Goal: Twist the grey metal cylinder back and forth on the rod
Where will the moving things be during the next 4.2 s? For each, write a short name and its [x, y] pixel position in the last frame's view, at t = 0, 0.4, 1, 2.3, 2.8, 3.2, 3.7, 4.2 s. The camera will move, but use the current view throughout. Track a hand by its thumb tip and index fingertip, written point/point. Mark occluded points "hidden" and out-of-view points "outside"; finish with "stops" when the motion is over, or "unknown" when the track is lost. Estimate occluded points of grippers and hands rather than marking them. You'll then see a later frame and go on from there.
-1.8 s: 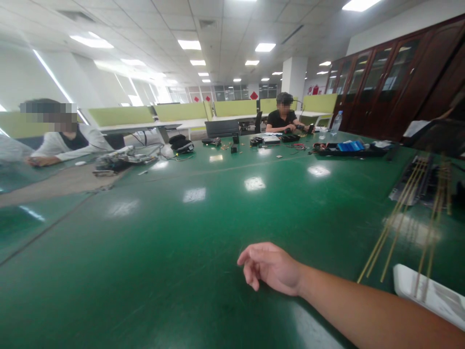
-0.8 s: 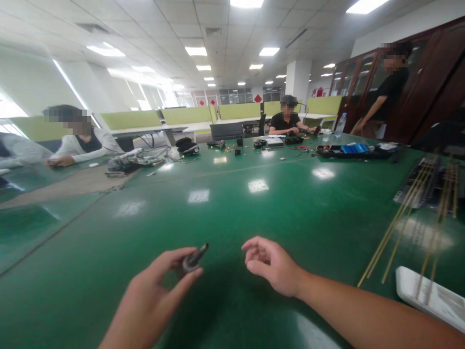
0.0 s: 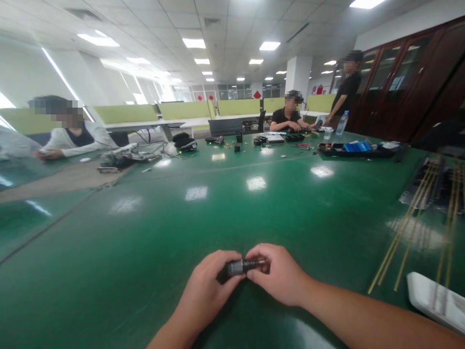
grey metal cylinder on a rod: [238, 267] [238, 268] [238, 269] [232, 265] [231, 265] [230, 265] stops
left hand: [238, 273]/[241, 261] [238, 275]/[241, 262] [237, 275]/[239, 261] [234, 272]/[235, 259] [233, 272]/[233, 258] [232, 271]/[231, 259] [230, 270]/[228, 258] [229, 269]/[227, 257]
right hand: [250, 275]/[244, 265] [247, 272]/[245, 268] [248, 272]/[245, 271] [249, 265]/[248, 267] [249, 262]/[250, 266] [250, 262]/[250, 267] [250, 259]/[252, 265] [250, 255]/[253, 265]

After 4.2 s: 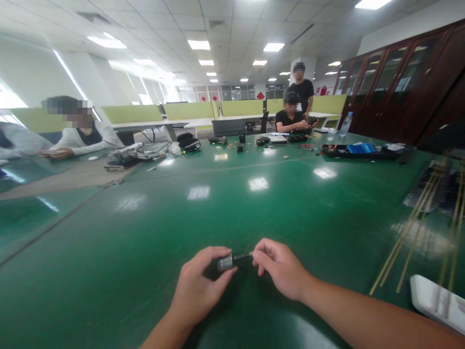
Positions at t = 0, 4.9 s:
grey metal cylinder on a rod: [230, 262] [184, 255]
left hand: [232, 266]/[230, 254] [205, 264]/[197, 241]
right hand: [253, 253]/[255, 263] [247, 271]/[245, 267]

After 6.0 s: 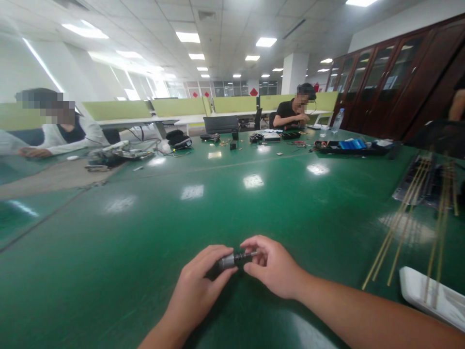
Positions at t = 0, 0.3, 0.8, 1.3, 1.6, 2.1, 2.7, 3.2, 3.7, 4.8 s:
right hand: [248, 269]/[240, 250] [246, 269]/[240, 255] [244, 268]/[239, 259] [244, 265]/[240, 261] [243, 264]/[241, 261] [244, 264]/[241, 261] [244, 264]/[241, 261] [244, 262]/[242, 260] [245, 259]/[243, 261] [246, 253]/[247, 257]

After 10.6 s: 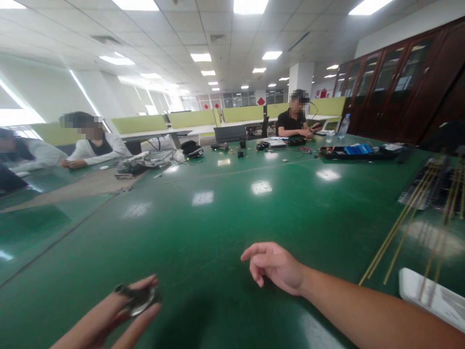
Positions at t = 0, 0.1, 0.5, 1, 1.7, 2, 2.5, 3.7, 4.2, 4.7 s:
grey metal cylinder on a rod: hidden [193, 257] [240, 245] [243, 249] [244, 250] [244, 250] [243, 250] [242, 250] [241, 249] [239, 248]
right hand: [253, 260]/[244, 259] [254, 254]/[247, 250] [255, 256]/[252, 233] [254, 256]/[249, 244] [251, 253]/[249, 250] [252, 252]/[249, 251] [252, 253]/[251, 252] [253, 252]/[252, 251] [254, 249]/[253, 250] [254, 245]/[253, 247]

